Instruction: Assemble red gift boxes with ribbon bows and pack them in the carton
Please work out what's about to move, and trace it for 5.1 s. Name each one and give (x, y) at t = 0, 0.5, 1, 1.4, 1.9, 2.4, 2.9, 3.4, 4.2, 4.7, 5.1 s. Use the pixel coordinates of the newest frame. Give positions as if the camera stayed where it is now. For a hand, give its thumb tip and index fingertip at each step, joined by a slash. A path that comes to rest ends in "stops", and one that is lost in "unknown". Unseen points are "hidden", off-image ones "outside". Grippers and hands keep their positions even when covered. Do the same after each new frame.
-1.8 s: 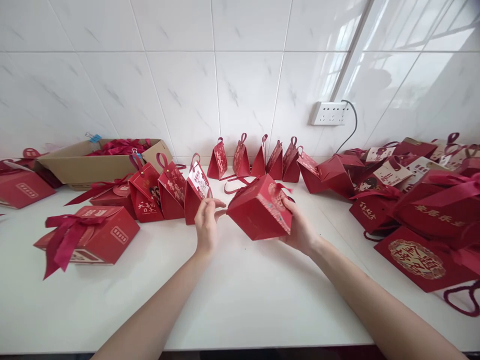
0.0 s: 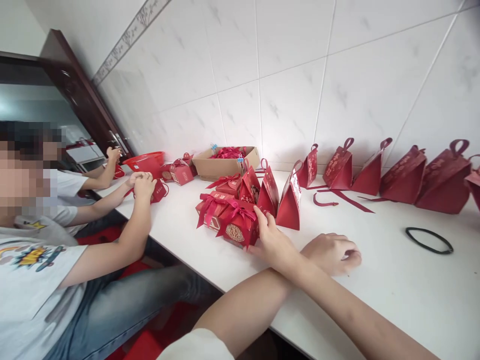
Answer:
red gift box with bow, gold emblem and cord handles: (240, 224) (249, 220) stops
red gift box with bow, gold emblem and cord handles: hidden hidden hidden hidden hidden outside outside (393, 249) (378, 253) (385, 264) (385, 264)
left hand: (358, 258)/(356, 265) (358, 251)/(358, 263) (360, 247)/(356, 259) (358, 247)/(352, 258) (359, 247)/(357, 262) (358, 246)/(355, 259) (362, 247)/(355, 257) (338, 215)/(338, 210) (377, 250)/(362, 210) (349, 224)/(349, 212) (338, 206)/(330, 203)
right hand: (249, 248)/(256, 210) (453, 218)/(442, 218) unknown

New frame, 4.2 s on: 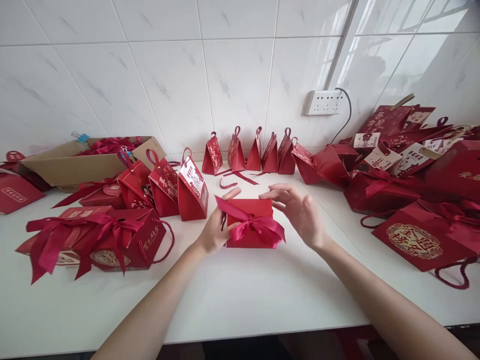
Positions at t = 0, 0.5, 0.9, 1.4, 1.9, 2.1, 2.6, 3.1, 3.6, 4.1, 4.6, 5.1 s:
red gift box with bow, gold emblem and cord handles: (250, 223) (253, 229) (253, 229) (253, 230) (258, 228) (261, 225) (244, 214) (247, 217) (251, 214) (263, 207) (260, 210) (257, 213)
left hand: (245, 223)/(240, 190) (227, 207)/(232, 195) (223, 193)/(223, 190) (236, 206)/(240, 200) (238, 214)/(246, 206) (232, 210)/(240, 205) (228, 198)/(227, 200) (227, 203)/(225, 207) (230, 202)/(228, 202) (247, 222)/(246, 233) (245, 233)/(242, 232) (243, 204)/(237, 213)
right hand: (293, 201)/(266, 195) (271, 199)/(269, 199) (288, 180)/(276, 198) (273, 240)/(256, 201) (271, 250)/(251, 200) (272, 239)/(256, 192) (257, 226)/(258, 201) (247, 236)/(266, 223) (265, 210)/(271, 221) (280, 199)/(287, 207) (277, 204)/(286, 213) (273, 209)/(285, 216)

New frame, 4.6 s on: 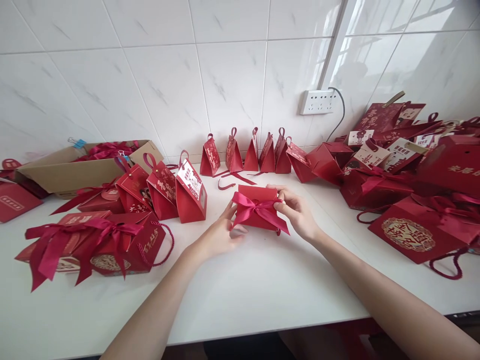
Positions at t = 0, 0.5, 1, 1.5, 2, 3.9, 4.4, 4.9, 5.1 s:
left hand: (244, 232)/(241, 232) (240, 204)/(235, 214) (231, 203)/(224, 219) (229, 202)/(223, 218) (245, 215)/(234, 203) unknown
right hand: (274, 203)/(283, 212) (270, 208)/(282, 215) (270, 203)/(279, 210) (267, 204)/(271, 210) (263, 213)/(266, 186) unknown

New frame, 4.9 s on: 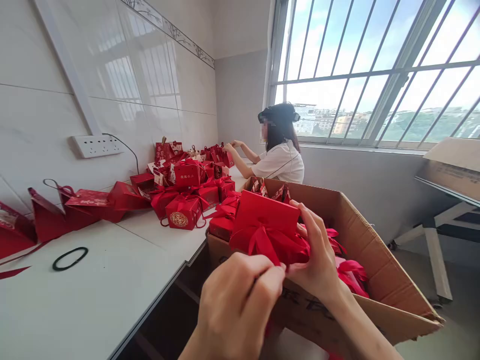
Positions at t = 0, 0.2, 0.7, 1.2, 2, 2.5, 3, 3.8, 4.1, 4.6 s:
red gift box with bow, gold emblem and cord handles: hidden hidden hidden hidden hidden hidden hidden (165, 301) (164, 301) (161, 314)
red gift box with bow, gold emblem and cord handles: (266, 230) (299, 202) (321, 210) (349, 250) (340, 262) stops
left hand: (273, 275)/(285, 271) (220, 240)/(218, 240) (244, 258)/(251, 254) (290, 260)/(299, 247) (225, 269)/(237, 263) unknown
right hand: (272, 251)/(302, 206) (293, 226)/(334, 177) (323, 211)/(331, 188) (358, 265)/(354, 226) unknown

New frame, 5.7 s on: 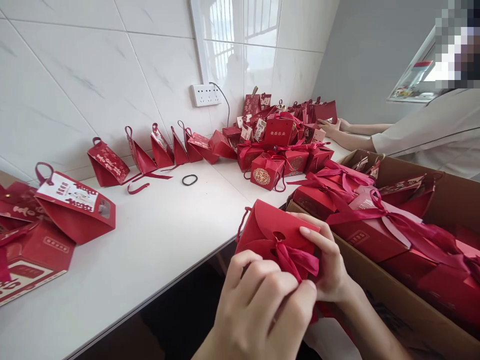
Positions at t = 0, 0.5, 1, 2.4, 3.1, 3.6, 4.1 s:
red gift box with bow, gold emblem and cord handles: (277, 250) outside outside outside hidden hidden hidden
red gift box with bow and square white-gold print: (31, 262) (31, 262) (31, 262) (31, 262) (31, 262) (20, 276) (63, 265)
left hand: (293, 282)/(309, 284) (303, 235)/(300, 234) outside unknown

